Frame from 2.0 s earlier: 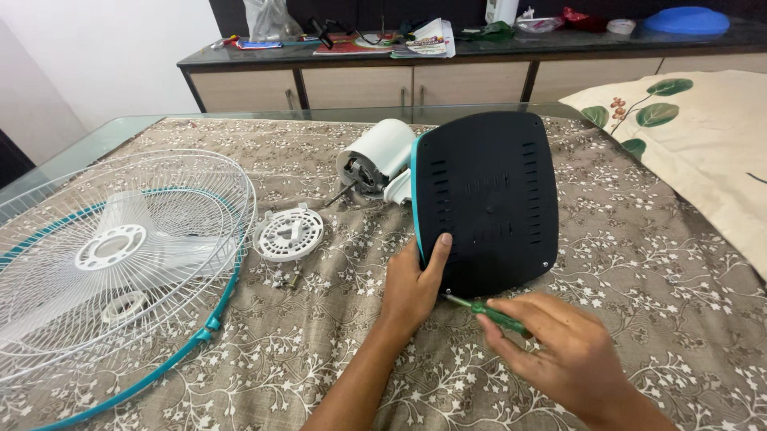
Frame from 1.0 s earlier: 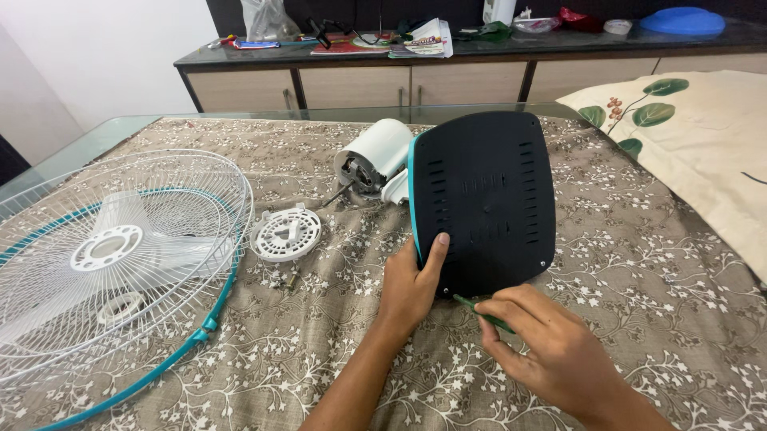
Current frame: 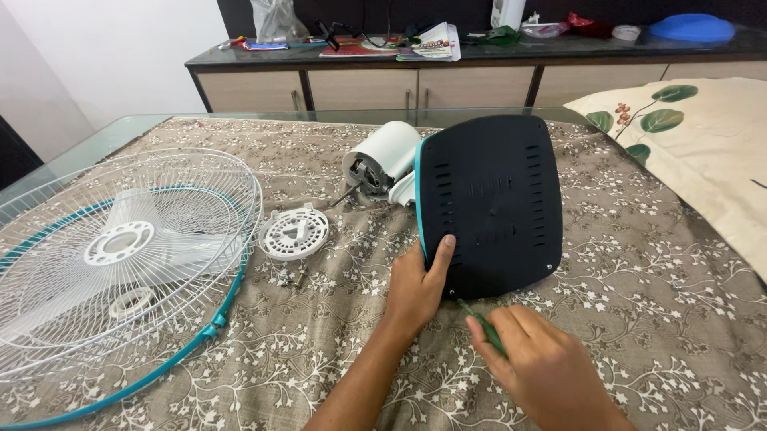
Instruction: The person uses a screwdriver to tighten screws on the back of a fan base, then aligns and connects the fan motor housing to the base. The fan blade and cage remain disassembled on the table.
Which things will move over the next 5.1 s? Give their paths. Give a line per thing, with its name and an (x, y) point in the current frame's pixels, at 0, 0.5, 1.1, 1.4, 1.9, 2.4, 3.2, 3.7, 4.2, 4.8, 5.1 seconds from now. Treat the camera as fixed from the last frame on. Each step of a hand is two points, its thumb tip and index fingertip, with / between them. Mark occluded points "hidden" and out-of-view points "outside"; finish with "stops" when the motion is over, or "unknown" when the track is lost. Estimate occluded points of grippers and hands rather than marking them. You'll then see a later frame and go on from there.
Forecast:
green screwdriver: (485, 328) (469, 310) (472, 312) (461, 302) (461, 300) (460, 298) (457, 301) (461, 300) hidden hidden hidden
left hand: (450, 237)/(447, 259) (448, 237)/(439, 239) (445, 237)/(441, 252) (445, 237)/(440, 259) (444, 238)/(441, 263) (445, 238)/(440, 261) (442, 237)/(439, 253) (444, 236)/(440, 257) stops
right hand: (475, 332)/(495, 326) (483, 329)/(493, 326) (473, 331)/(486, 314) (507, 339)/(469, 295) (455, 295)/(474, 306) (496, 325)/(480, 309) (463, 304)/(473, 316) (479, 322)/(474, 302) (466, 323)/(466, 316) (485, 324)/(467, 303) (486, 329)/(474, 319)

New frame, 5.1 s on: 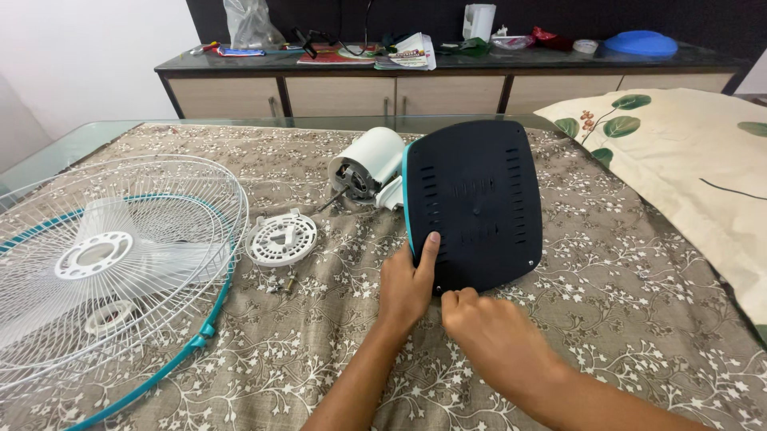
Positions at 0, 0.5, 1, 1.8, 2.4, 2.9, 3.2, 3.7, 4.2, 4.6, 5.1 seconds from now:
green screwdriver: hidden (453, 296) (467, 309) (444, 294) (445, 297) (456, 301) (469, 311) (450, 298) (455, 298) (459, 298) (465, 298)
right hand: (477, 322)/(466, 313) (456, 299)/(459, 300) (457, 310)/(468, 306) (450, 301)/(461, 321) (453, 298)/(444, 326) (463, 309)/(464, 319) (459, 308)/(461, 296) (454, 308)/(461, 317) (443, 322)/(452, 322) (450, 295)/(447, 316) (456, 301)/(459, 304)

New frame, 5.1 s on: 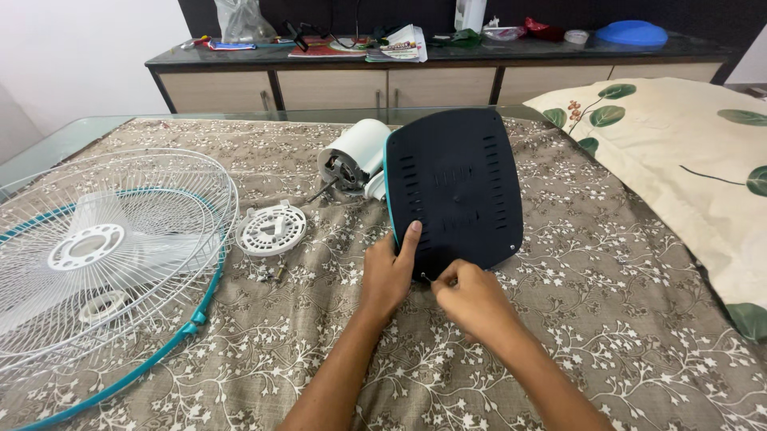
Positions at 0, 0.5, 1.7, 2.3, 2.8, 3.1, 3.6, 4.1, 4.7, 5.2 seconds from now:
black and teal fan base with white motor housing: (454, 195) (453, 197) (454, 196) (455, 194) (451, 195) (450, 196) (447, 197) (466, 208) (476, 224) (486, 219)
green screwdriver: (448, 284) (432, 284) (466, 309) (540, 252) (650, 235) (653, 245) (643, 248) (634, 224) (587, 243) (600, 119)
small silver screw: (423, 275) (417, 276) (454, 267) stops
left hand: (416, 224)/(411, 254) (416, 223)/(410, 255) (416, 222)/(412, 253) (417, 221)/(407, 215) (414, 223)/(413, 229) (412, 225)/(412, 240) (408, 228)/(412, 242) (418, 231)/(415, 230) (408, 219)/(407, 221) (529, 118)/(518, 96)
right hand: (440, 286)/(443, 290) (436, 293)/(440, 292) (448, 289)/(446, 295) (513, 256)/(529, 253) (628, 248)/(621, 239) (634, 268)/(630, 257) (623, 270)/(619, 266) (605, 227)/(603, 220) (555, 232)/(551, 221) (552, 133)/(547, 134)

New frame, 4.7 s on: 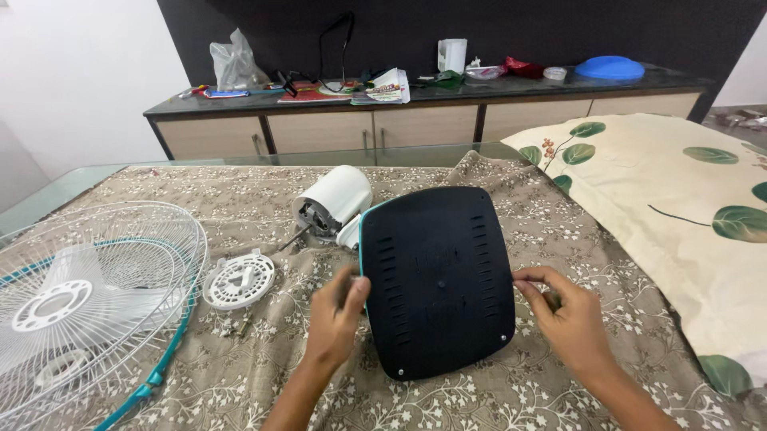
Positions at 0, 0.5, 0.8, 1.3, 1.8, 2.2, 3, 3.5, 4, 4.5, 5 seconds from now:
green screwdriver: (551, 299) (546, 179) (535, 181) (531, 186) (523, 188) (529, 187) (526, 186) (549, 203) (540, 204) (539, 198) (537, 197)
small silver screw: hidden (489, 189) (482, 193) (475, 201) (472, 198) (476, 195) (468, 196) (477, 195) stops
left hand: (366, 281)/(371, 278) (472, 184)/(461, 162) (474, 197)/(467, 190) (465, 195)/(460, 187) (465, 193)/(461, 184) (462, 194)/(454, 182) (460, 194)/(453, 188) (468, 201)/(456, 178) (480, 199)/(473, 188) stops
right hand: (519, 288)/(515, 276) (501, 194)/(498, 193) (493, 196)/(491, 196) (488, 209)/(489, 201) (477, 208)/(479, 189) (481, 206)/(489, 192) (473, 199)/(485, 206) (536, 221)/(531, 190) (532, 218)/(527, 197) (531, 211)/(521, 194) (526, 209)/(520, 194)

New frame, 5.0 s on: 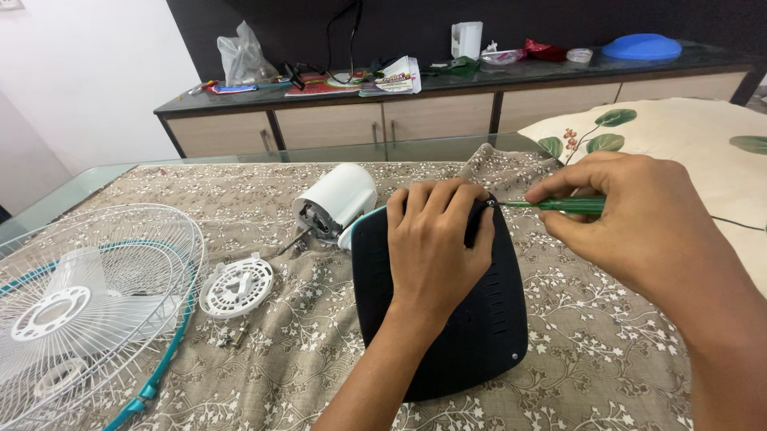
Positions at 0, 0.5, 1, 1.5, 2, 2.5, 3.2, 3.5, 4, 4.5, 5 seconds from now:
green screwdriver: (557, 205) (542, 217) (546, 217) (561, 208) (551, 211) (556, 215) (546, 204) (546, 203) (556, 207) (545, 205) (541, 207)
right hand: (543, 219)/(537, 200) (520, 223)/(518, 195) (521, 230)/(515, 200) (533, 205)/(568, 208) (543, 218)/(549, 193) (530, 213)/(565, 219) (533, 224)/(537, 194) (533, 227)/(537, 198) (531, 209)/(562, 202) (532, 220)/(552, 203) (526, 224)/(539, 209)

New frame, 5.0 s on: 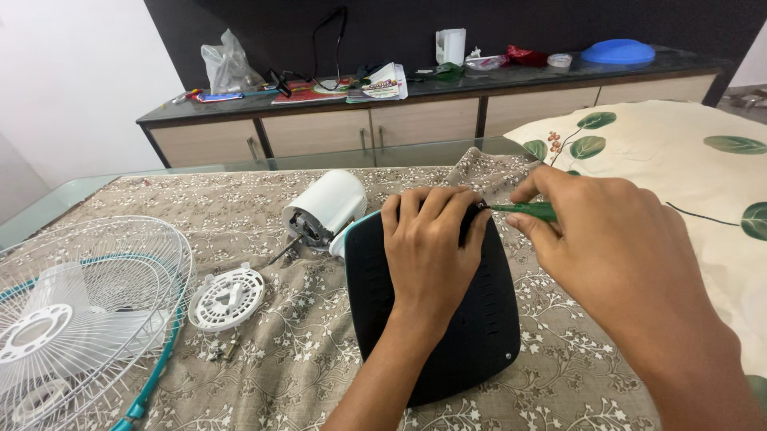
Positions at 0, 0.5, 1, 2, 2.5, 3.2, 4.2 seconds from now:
green screwdriver: (532, 210) (535, 206) (529, 210) (523, 209) (502, 208) (501, 211) (532, 208)
left hand: (485, 213)/(471, 200) (484, 215)/(467, 191) (484, 216)/(467, 193) (486, 217)/(463, 193) (482, 217)/(458, 194) (485, 219)/(461, 196) (480, 214)/(461, 188)
right hand: (518, 226)/(530, 211) (517, 223)/(527, 205) (515, 220)/(520, 203) (535, 226)/(547, 196) (516, 224)/(537, 208) (527, 221)/(528, 197) (518, 222)/(537, 201)

